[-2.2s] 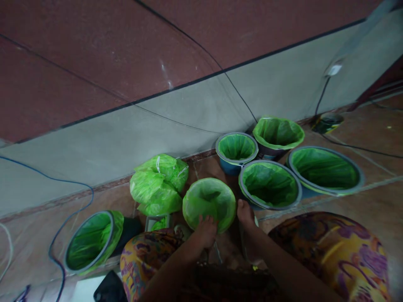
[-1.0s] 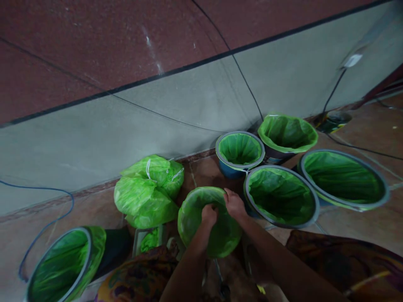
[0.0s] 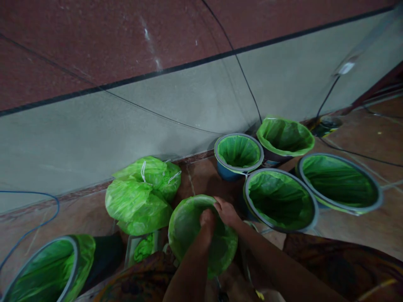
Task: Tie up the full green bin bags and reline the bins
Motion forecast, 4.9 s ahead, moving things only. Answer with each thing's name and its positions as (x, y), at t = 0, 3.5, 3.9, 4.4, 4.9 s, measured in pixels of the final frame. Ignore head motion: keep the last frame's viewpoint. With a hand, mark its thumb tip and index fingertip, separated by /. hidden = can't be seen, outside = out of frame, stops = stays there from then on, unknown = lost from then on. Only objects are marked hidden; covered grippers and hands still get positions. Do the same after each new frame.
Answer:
left hand: (214, 214)/(215, 216) (214, 213)/(215, 214) (187, 194)/(189, 198) (186, 208)/(185, 202) (181, 210)/(177, 198)
right hand: (216, 202)/(213, 199) (206, 198)/(207, 193) (201, 190)/(202, 196) (207, 200)/(204, 196) (220, 196)/(219, 189)

